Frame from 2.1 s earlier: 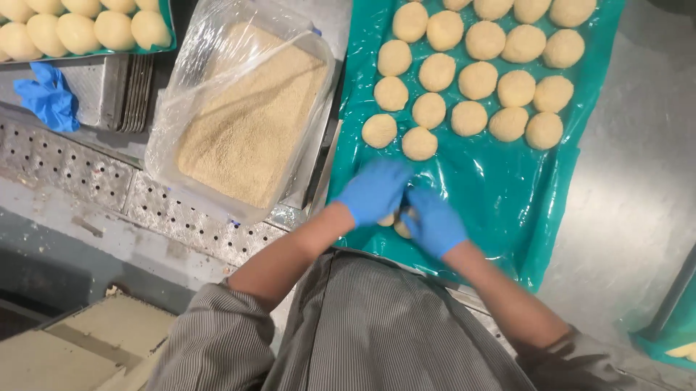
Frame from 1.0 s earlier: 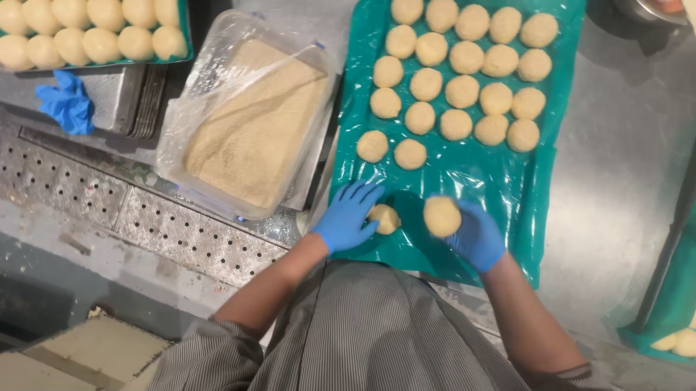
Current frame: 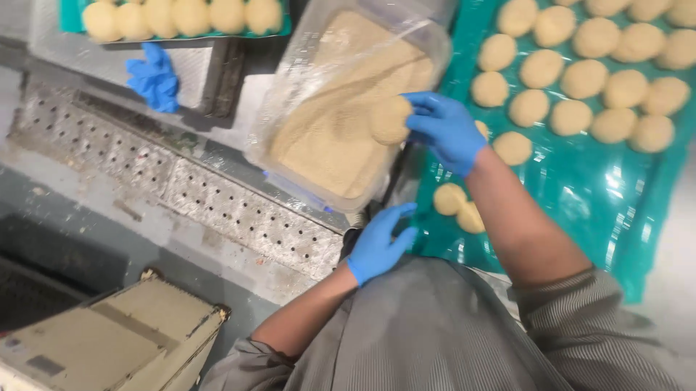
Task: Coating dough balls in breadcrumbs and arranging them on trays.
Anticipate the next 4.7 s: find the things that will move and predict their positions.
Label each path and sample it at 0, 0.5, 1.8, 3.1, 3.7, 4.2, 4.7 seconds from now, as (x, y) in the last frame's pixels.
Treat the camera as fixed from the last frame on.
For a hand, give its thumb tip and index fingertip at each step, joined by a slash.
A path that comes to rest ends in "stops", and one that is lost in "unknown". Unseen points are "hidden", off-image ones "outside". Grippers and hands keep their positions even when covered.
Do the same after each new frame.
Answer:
dough ball: (390, 119) (544, 165) (565, 155) stops
dough ball: (471, 217) (471, 217) (454, 163) (597, 171) (606, 157) stops
dough ball: (449, 199) (449, 199) hidden (447, 208) (495, 208) (389, 149) (334, 133)
left hand: (416, 233)/(415, 206) (447, 229)/(460, 193) (442, 224)/(449, 205) (430, 209)/(436, 192) (465, 211)/(472, 189) (346, 167)/(298, 125) (280, 179)/(264, 145)
right hand: (409, 123)/(401, 104) (554, 167)/(554, 151) (480, 156)/(452, 140) (612, 167)/(612, 156) (598, 152)/(606, 147) (408, 137)/(396, 133) (347, 139)/(351, 131)

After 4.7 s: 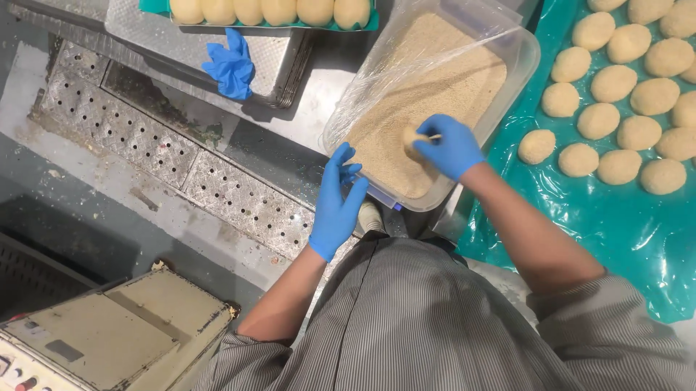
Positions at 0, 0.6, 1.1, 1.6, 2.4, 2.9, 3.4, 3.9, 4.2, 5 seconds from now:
dough ball: (416, 139) outside (695, 208) outside stops
dough ball: (351, 11) (351, 11) (351, 11) (351, 11) (351, 11) (365, 44) (363, 36) (358, 43) (379, 33) (480, 149)
dough ball: (315, 10) (315, 10) (315, 10) (315, 10) (315, 10) (346, 38) (341, 36) (283, 35) (288, 74) (448, 121)
left hand: (364, 180)/(347, 145) (475, 205)/(471, 167) (585, 237)/(577, 191) (416, 168)/(399, 139) (345, 47)/(341, 14) (351, 43)/(334, 26) (341, 53)/(333, 20) (268, 28)/(282, 15) (256, 65)/(283, 54) (437, 136)/(444, 116)
right hand: (418, 146)/(422, 139) outside (693, 203)/(692, 197) (621, 153)/(617, 148) (512, 135)/(534, 118) (364, 48)/(374, 35) (363, 37)/(368, 31) (361, 46)/(364, 32) (363, 35)/(379, 1) (484, 154)/(492, 143)

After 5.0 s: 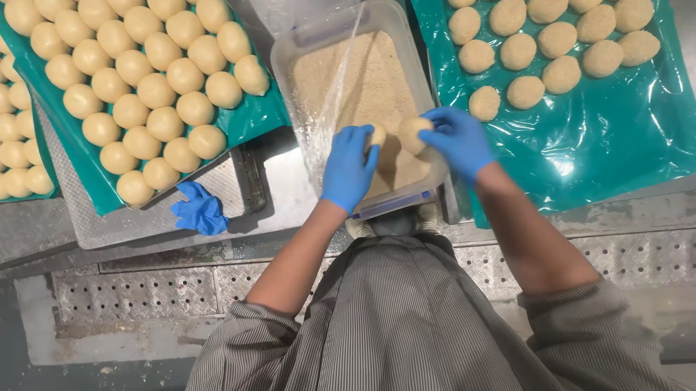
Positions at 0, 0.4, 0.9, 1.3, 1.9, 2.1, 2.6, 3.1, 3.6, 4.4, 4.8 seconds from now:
dough ball: (415, 135) (492, 144) (474, 149) (474, 149) (474, 149) (478, 150) (489, 150) (489, 135) (500, 130) stops
dough ball: (374, 136) (361, 148) (451, 156) (471, 165) (463, 179) (490, 147) (512, 140) (509, 143) (509, 143) (517, 132) (538, 127)
dough ball: (484, 103) (484, 103) (464, 118) (474, 112) (473, 104) (489, 101) stops
left hand: (375, 151)/(369, 134) (355, 147)/(357, 139) (429, 154)/(442, 145) (458, 163)/(469, 155) (450, 176)/(459, 168) (475, 150)/(479, 143) (493, 163)/(490, 135) (494, 143)/(479, 117) (481, 111)/(471, 94) (415, 167)/(395, 146) (257, 146)/(239, 122)
right hand: (420, 141)/(420, 127) (511, 140)/(508, 129) (467, 124)/(466, 104) (472, 124)/(461, 102) (471, 124)/(469, 88) (505, 153)/(500, 113) (507, 154)/(516, 120) (503, 134)/(511, 114) (493, 110)/(500, 90) (504, 155)/(522, 118) (418, 136)/(415, 114)

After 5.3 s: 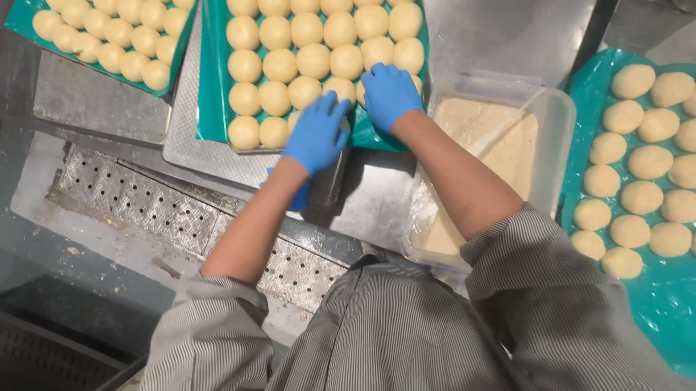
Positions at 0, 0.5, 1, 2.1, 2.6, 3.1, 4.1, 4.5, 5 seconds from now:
dough ball: (365, 91) (413, 118) (470, 150) (600, 234) (645, 257) (664, 277) stops
dough ball: (327, 120) (335, 129) (328, 132) (298, 89) hidden hidden hidden (591, 231) (689, 266)
left hand: (344, 132)/(343, 105) (345, 130)/(327, 119) (334, 146)/(329, 124) (307, 94)/(297, 73) unknown
right hand: (363, 94)/(365, 86) (351, 107)/(363, 93) (499, 145)/(476, 131) (627, 245)/(622, 224) (659, 265)/(665, 257) outside (455, 219)/(453, 216) (608, 233)/(600, 217) outside

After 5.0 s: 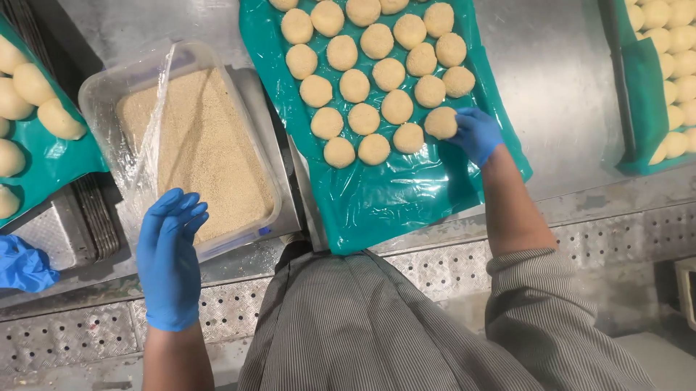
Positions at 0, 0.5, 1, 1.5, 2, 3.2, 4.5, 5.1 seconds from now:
dough ball: (440, 123) (407, 136) stops
dough ball: (61, 118) (61, 118) (108, 144) (80, 149) (142, 209) (443, 104) (444, 119) (444, 119)
dough ball: (8, 159) (8, 159) (8, 159) (8, 159) (8, 159) (8, 159) (8, 159) (26, 178)
left hand: (170, 218)/(175, 195) (61, 217)/(49, 205) (119, 142)/(93, 131) (117, 152)/(92, 144) (129, 226)/(99, 192) (213, 200)/(212, 173) (58, 207)/(20, 203) (56, 169)/(37, 170)
right hand: (458, 118)/(456, 112) (356, 107)/(356, 100) (101, 124)/(91, 120) (95, 106)/(90, 104) (173, 191)/(171, 183) (455, 104)/(455, 91) (342, 137)/(344, 128) (204, 201)/(195, 184)

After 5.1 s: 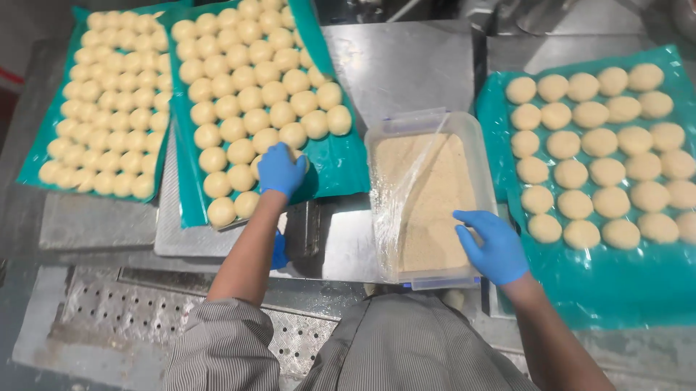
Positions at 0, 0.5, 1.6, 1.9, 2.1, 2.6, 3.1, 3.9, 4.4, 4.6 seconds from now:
dough ball: (298, 159) (346, 171) (448, 217) (537, 230) (563, 259) (545, 262) stops
dough ball: (247, 204) (247, 204) hidden hidden (271, 177) (316, 189) (542, 275) (438, 236) (578, 263) (554, 253)
left hand: (304, 157)/(288, 153) (342, 177)/(334, 157) (279, 179)/(269, 154) (277, 182)/(266, 162) (276, 183)/(268, 163) (311, 188)/(304, 173) (512, 269)/(512, 249) (358, 237)/(358, 215) (402, 236)/(401, 217) (427, 243)/(425, 223)
right hand: (461, 230)/(458, 213) (433, 229)/(431, 215) (444, 224)/(447, 216) (554, 239)/(551, 227) (583, 265)/(578, 256) (558, 255)/(561, 251) (549, 276)/(526, 258) (443, 236)/(443, 230) (591, 266)/(584, 258) (566, 247)/(562, 245)

